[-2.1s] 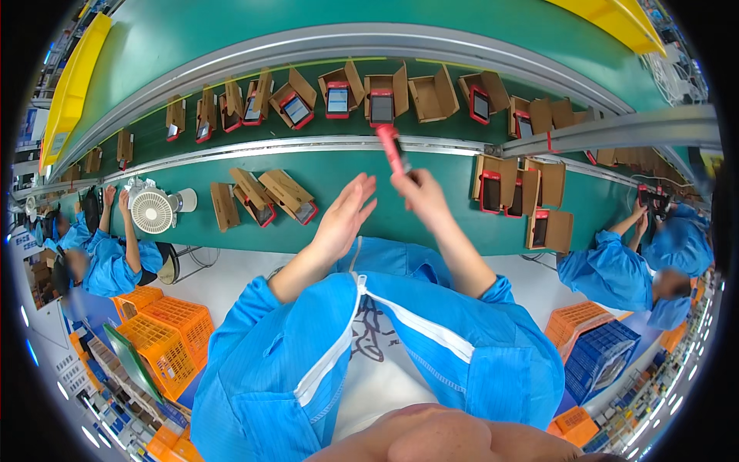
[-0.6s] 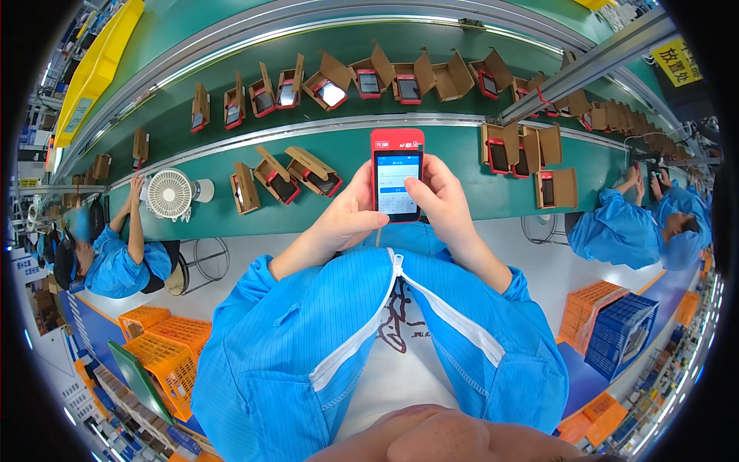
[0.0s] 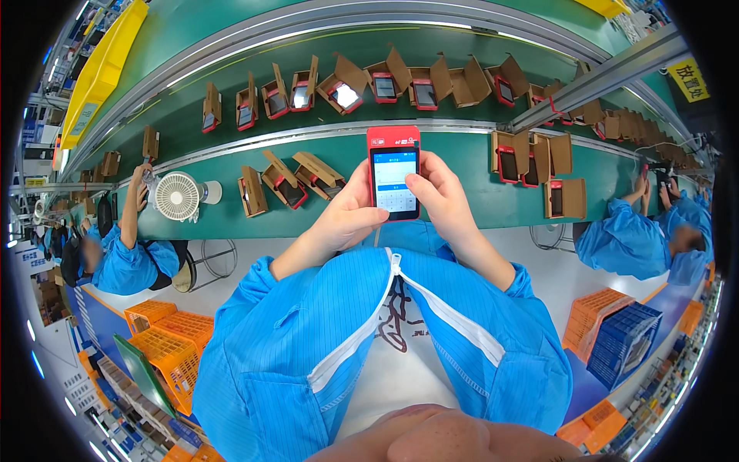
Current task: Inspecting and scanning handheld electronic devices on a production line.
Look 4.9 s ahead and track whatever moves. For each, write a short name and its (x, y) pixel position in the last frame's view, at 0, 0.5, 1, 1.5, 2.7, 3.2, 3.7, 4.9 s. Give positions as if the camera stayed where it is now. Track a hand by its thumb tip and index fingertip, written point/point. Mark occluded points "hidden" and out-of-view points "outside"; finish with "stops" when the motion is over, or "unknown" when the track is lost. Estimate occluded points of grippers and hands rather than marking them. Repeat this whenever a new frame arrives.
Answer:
red handheld terminal: (394, 173) (386, 166) (389, 170) (393, 151) (491, 86) stops
red handheld terminal: (425, 95) (425, 95) (425, 95) (425, 95) (446, 93) (382, 150) (378, 177) (365, 167)
left hand: (391, 213)/(393, 153) (385, 206)/(388, 149) (383, 210)/(390, 153) (386, 191)/(395, 140) (392, 145)/(404, 138) (361, 145)/(398, 138) (370, 208)/(384, 155) (367, 208)/(372, 149)
right hand: (414, 175)/(406, 156) (399, 179)/(401, 152) (407, 169)/(400, 157) (390, 198)/(426, 149) (457, 109)/(452, 117) (424, 169)/(411, 178) (409, 182)/(398, 158) (395, 168)/(386, 158)

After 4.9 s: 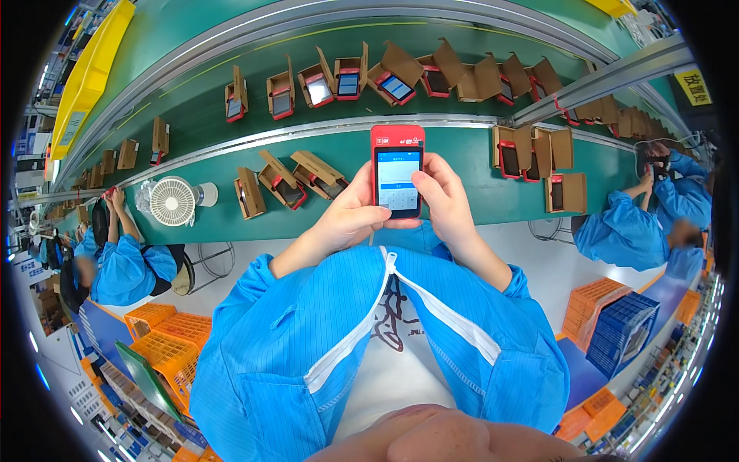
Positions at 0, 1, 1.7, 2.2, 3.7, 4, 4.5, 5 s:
red handheld terminal: (397, 172) (403, 162) (490, 96) (485, 80) (510, 105) stops
red handheld terminal: (435, 81) (435, 81) (435, 81) (435, 81) (389, 187) (391, 191) (390, 191) (387, 186)
left hand: (395, 211)/(396, 151) (397, 208)/(400, 151) (425, 174)/(434, 154) (405, 154)/(412, 143) (375, 205)/(397, 163) (388, 230)/(397, 166) stops
right hand: (421, 171)/(410, 160) (418, 162)/(409, 157) (486, 114)/(479, 121) (475, 87)/(485, 100) (426, 193)/(412, 155) (422, 201)/(413, 159) (415, 188)/(410, 165) (413, 184)/(407, 160)

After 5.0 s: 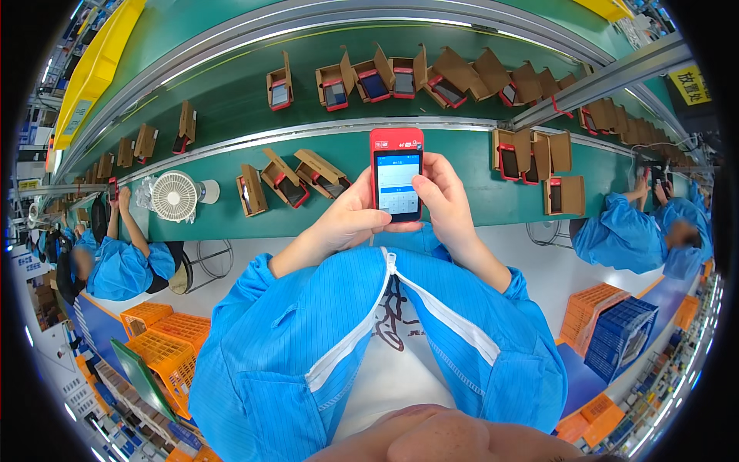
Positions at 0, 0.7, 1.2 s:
red handheld terminal: (397, 176) (402, 180) (409, 165)
left hand: (394, 216)/(402, 157) (400, 221)/(407, 162) (410, 188)/(418, 147)
right hand: (420, 176)/(415, 155) (420, 174)/(418, 169) (406, 201)/(437, 159)

